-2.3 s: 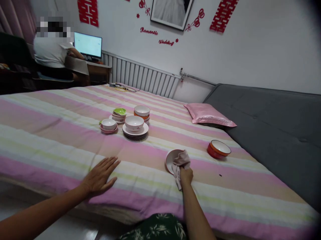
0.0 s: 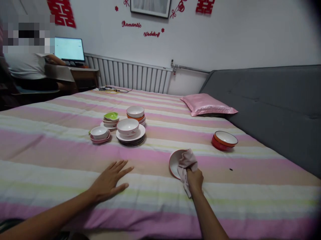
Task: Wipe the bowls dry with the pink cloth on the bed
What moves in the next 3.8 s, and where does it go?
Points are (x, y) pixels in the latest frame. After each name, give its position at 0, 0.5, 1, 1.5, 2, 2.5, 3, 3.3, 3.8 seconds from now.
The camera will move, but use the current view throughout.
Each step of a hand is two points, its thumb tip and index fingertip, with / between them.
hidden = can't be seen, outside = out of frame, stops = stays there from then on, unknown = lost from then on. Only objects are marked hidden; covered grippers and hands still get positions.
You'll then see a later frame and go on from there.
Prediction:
white bowl with red rim: (179, 164) (169, 135) (161, 140) (161, 139) (162, 139) (166, 144) (162, 140) (157, 135) (165, 142)
pink cloth: (187, 167) (175, 142) (165, 147) (166, 145) (166, 145) (169, 149) (167, 148) (159, 150) (167, 147)
left hand: (126, 186)/(133, 168) (156, 141)/(154, 136) (159, 135)/(159, 134) (158, 135)/(159, 135) (159, 135)/(160, 134) (163, 140)/(166, 137) (158, 138)/(160, 135) (152, 136)/(152, 130) (167, 143)/(165, 136)
right hand: (188, 168)/(187, 169) (174, 139)/(174, 139) (167, 140)/(166, 142) (168, 137)/(171, 127) (169, 134)/(167, 132) (173, 138)/(166, 133) (167, 134)/(165, 132) (158, 139)/(157, 137) (173, 138)/(166, 133)

